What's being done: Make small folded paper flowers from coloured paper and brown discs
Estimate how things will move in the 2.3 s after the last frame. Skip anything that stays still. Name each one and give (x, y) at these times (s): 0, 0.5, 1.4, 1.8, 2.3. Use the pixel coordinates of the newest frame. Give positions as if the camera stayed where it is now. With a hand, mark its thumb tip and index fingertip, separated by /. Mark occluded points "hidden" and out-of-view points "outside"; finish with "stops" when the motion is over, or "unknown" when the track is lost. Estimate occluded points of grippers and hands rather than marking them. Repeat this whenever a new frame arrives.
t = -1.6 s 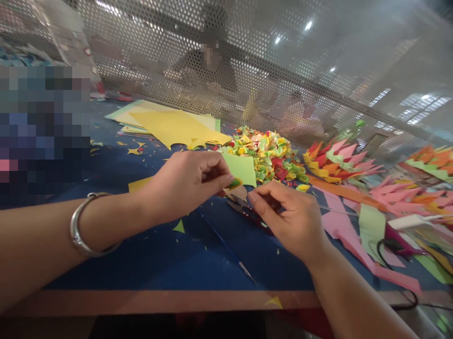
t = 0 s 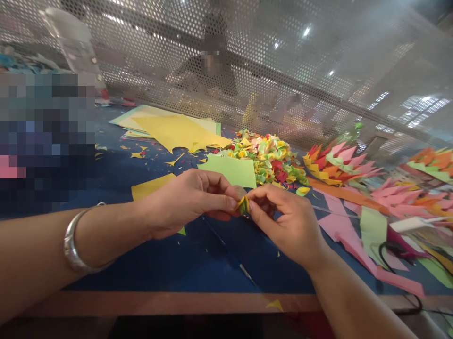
small yellow and green folded paper flower: (243, 204) (240, 201) (228, 199) (229, 208) (229, 208)
left hand: (243, 207)/(236, 202) (236, 198)/(230, 200) (229, 195)/(229, 195) (237, 196)/(233, 202) (236, 194)/(237, 195)
right hand: (249, 205)/(245, 207) (245, 205)/(242, 205) (236, 202)/(231, 195) (234, 214)/(230, 204) (232, 214)/(231, 206)

